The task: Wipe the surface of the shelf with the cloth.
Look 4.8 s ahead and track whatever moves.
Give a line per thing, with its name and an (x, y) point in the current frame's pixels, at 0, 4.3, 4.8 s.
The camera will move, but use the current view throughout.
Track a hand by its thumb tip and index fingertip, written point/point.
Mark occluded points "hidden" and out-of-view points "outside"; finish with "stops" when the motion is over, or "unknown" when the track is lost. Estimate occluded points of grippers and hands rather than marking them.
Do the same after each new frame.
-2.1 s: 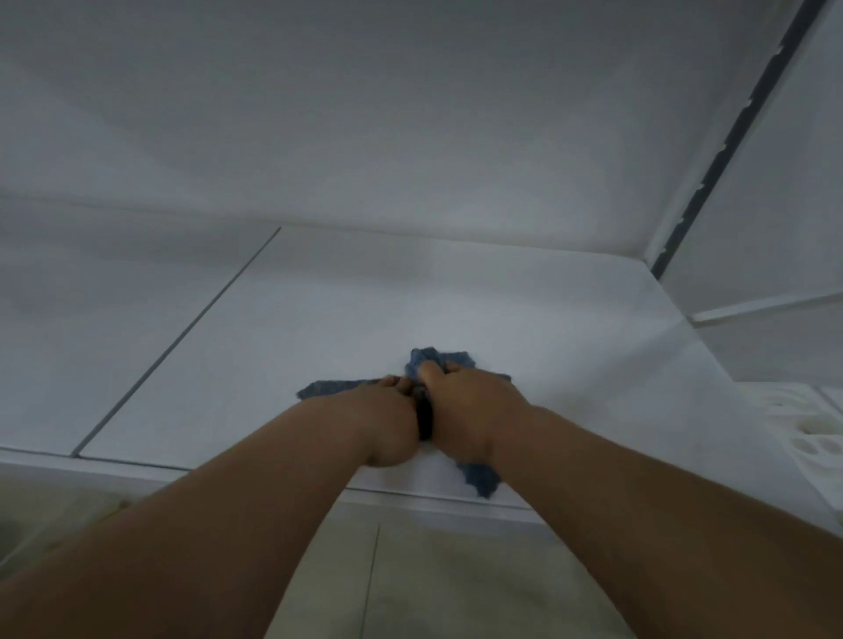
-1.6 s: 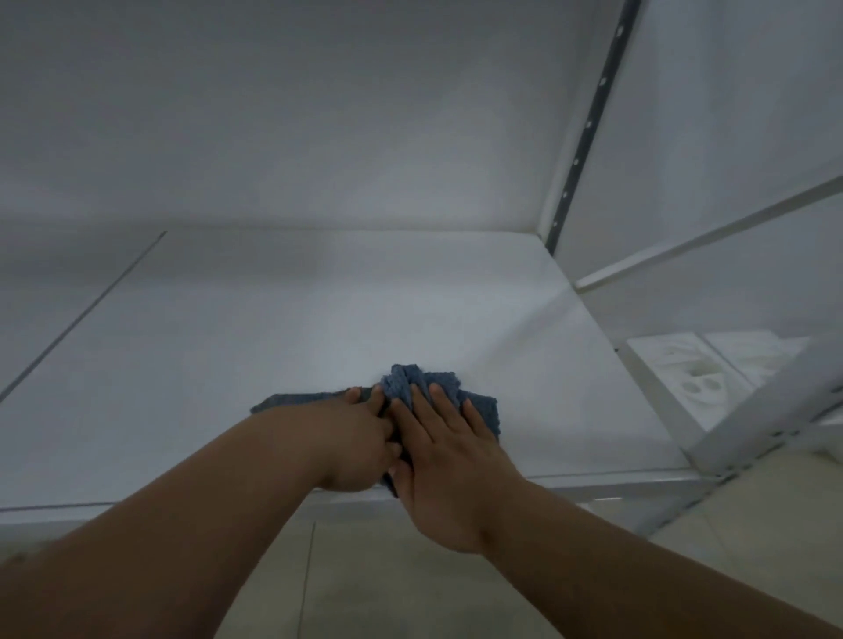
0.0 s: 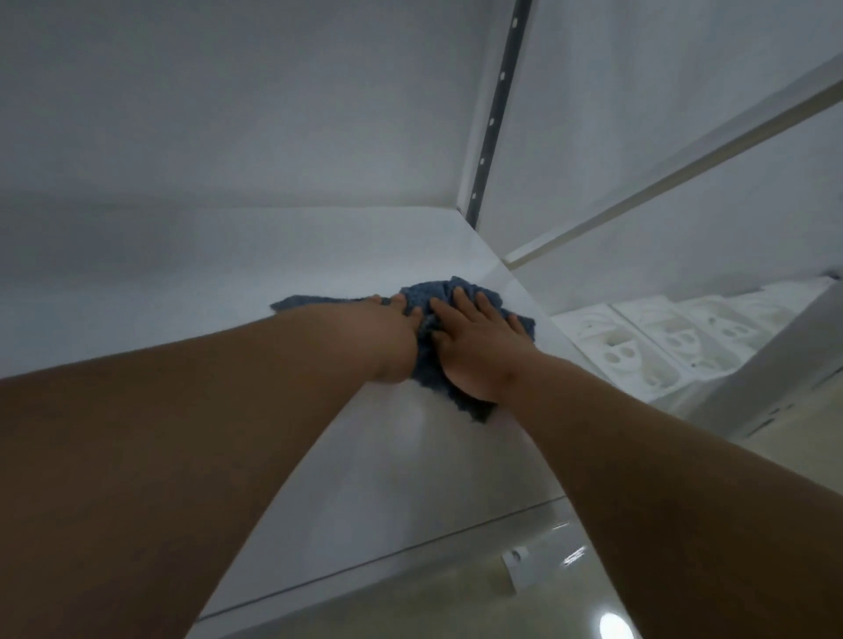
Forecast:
blue cleaning cloth: (428, 329) (270, 373) outside
left hand: (401, 344)/(409, 305) (261, 391)/(269, 338) outside/(19, 465)
right hand: (435, 328)/(431, 293) (257, 387)/(274, 323) outside

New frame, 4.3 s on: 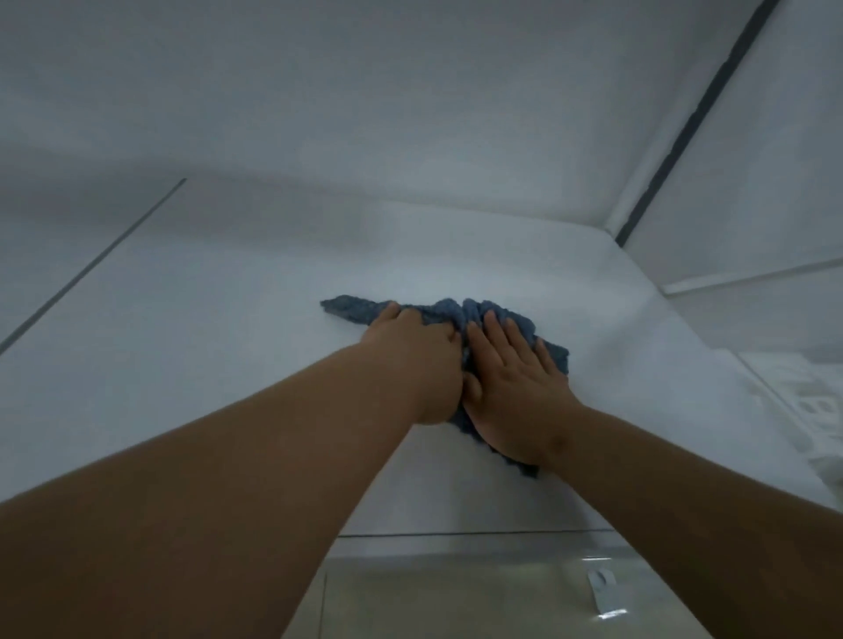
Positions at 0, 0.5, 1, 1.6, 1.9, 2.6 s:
blue cleaning cloth: (464, 356) (293, 385) (309, 388) (285, 417) (255, 390) (24, 451)
left hand: (460, 370)/(459, 325) (272, 417)/(288, 386) (288, 409)/(295, 381) (259, 423)/(273, 393) (238, 419)/(251, 361) (16, 508)/(63, 438)
right hand: (460, 366)/(470, 314) (253, 414)/(286, 337) (310, 388)/(314, 328) (272, 441)/(289, 363) (249, 403)/(261, 339) outside/(30, 412)

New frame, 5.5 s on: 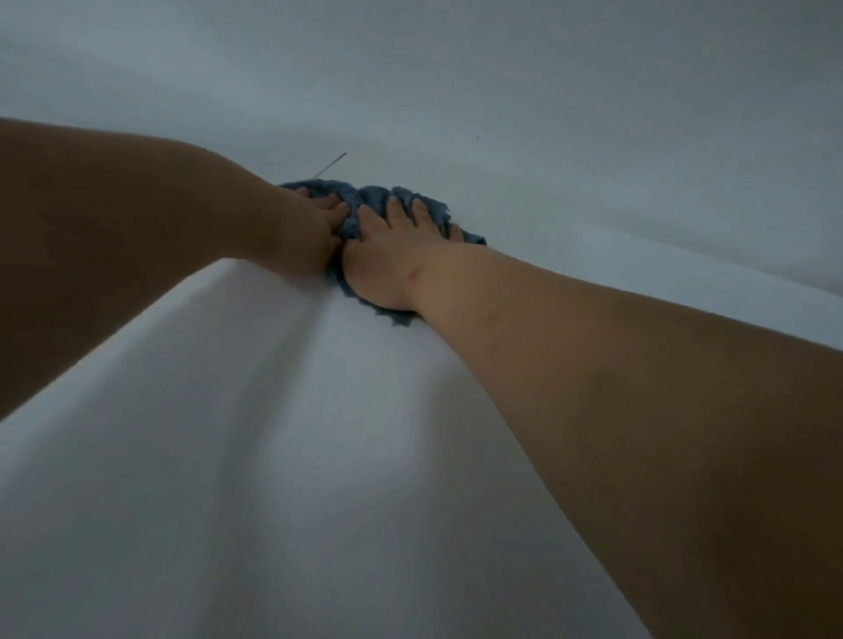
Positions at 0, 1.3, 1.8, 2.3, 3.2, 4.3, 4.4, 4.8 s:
blue cleaning cloth: (365, 231) (425, 198) (334, 212) (191, 234) outside outside outside (215, 201)
left hand: (338, 250)/(343, 215) (393, 200)/(409, 184) unknown
right hand: (352, 242)/(365, 196) (420, 194)/(438, 175) unknown

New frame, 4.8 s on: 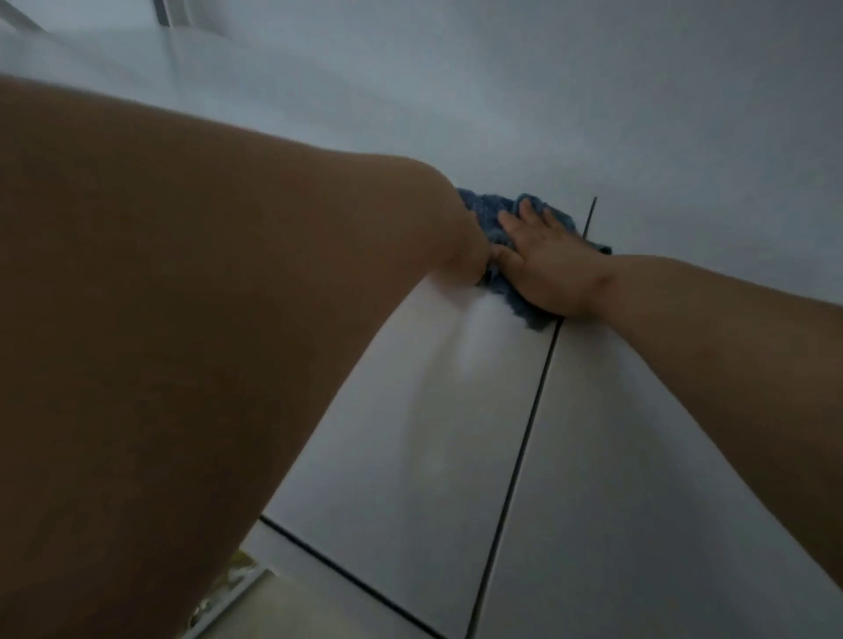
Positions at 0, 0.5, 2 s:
blue cleaning cloth: (507, 244) (495, 297) (537, 447)
left hand: (465, 257)/(465, 230) (475, 318)/(491, 279) (509, 395)/(482, 381)
right hand: (486, 247)/(502, 210) (486, 313)/(508, 253) (556, 494)/(538, 456)

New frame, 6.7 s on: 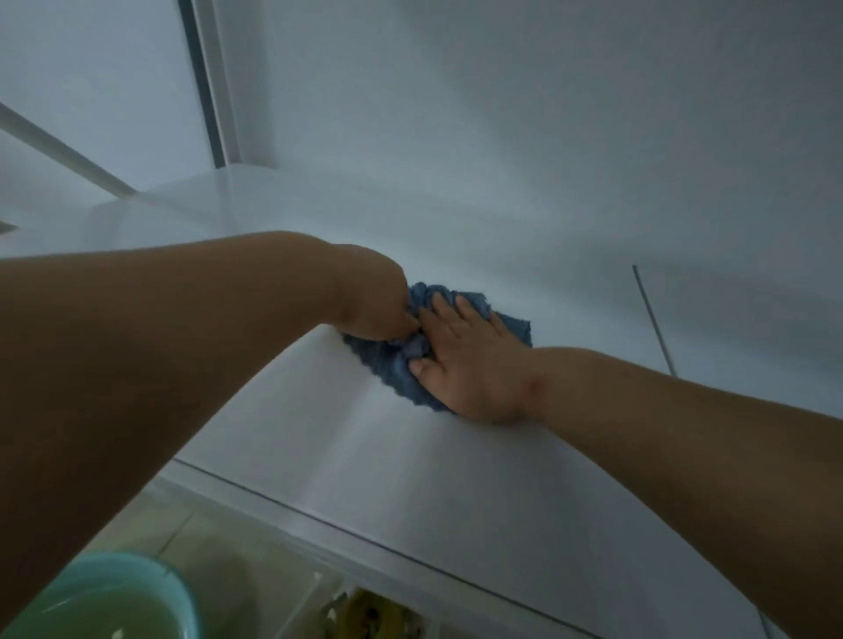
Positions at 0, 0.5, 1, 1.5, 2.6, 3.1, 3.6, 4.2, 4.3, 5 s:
blue cleaning cloth: (421, 343) (398, 423) (383, 434) (238, 414) outside (72, 274) (133, 309) (263, 286) (298, 293) (358, 304)
left hand: (421, 312)/(376, 324) (385, 414)/(387, 380) (342, 452)/(336, 464) (217, 405)/(261, 400) outside (16, 308)/(8, 315) (86, 324)/(134, 341) (244, 300)/(264, 294) (279, 292)/(293, 292) (325, 250)/(327, 236)
right hand: (409, 355)/(416, 303) (398, 462)/(396, 368) (385, 474)/(394, 374) (208, 453)/(257, 354) outside (59, 275)/(96, 237) (76, 321)/(167, 279) (248, 287)/(276, 253) (287, 294)/(307, 257) (362, 263)/(390, 221)

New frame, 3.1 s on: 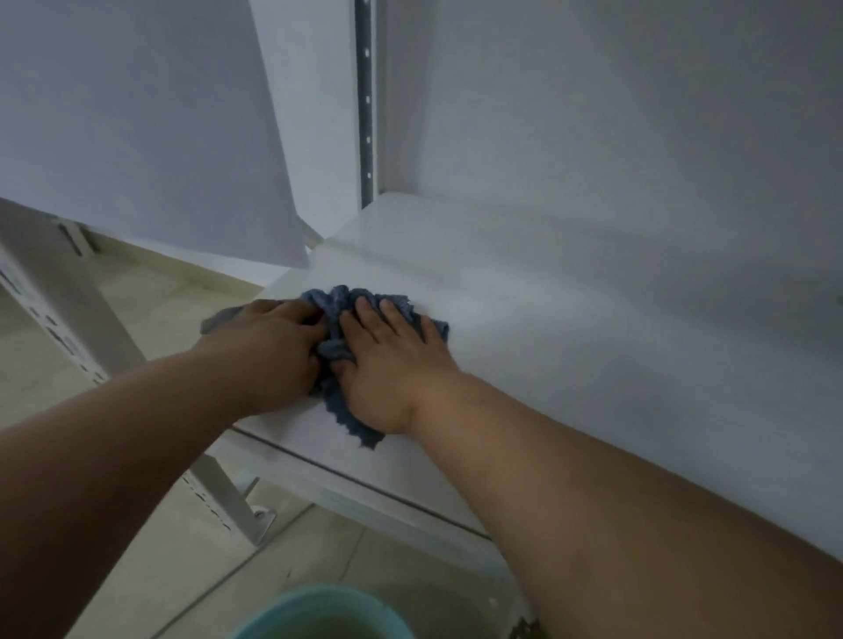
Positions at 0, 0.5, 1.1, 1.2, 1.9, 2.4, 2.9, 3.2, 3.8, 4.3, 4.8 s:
blue cleaning cloth: (336, 345) (433, 392) (496, 346) (535, 354) (619, 372) (599, 367) (577, 329) (671, 310) (664, 298) (567, 280) (615, 247)
left hand: (303, 384)/(282, 385) (404, 413)/(410, 414) (483, 362)/(482, 349) (521, 355)/(517, 349) (580, 317)/(572, 298) (542, 330)/(553, 308) (541, 311)/(533, 304) (573, 303)/(562, 276) (536, 280)/(523, 267) (528, 264)/(513, 257) (543, 258)/(525, 263)
right hand: (338, 351)/(344, 304) (430, 422)/(443, 355) (499, 353)/(502, 311) (538, 361)/(537, 316) (633, 335)/(643, 284) (575, 393)/(552, 333) (534, 336)/(524, 295) (673, 324)/(662, 299) (673, 332)/(645, 285) (587, 298)/(549, 278) (594, 245)/(581, 233)

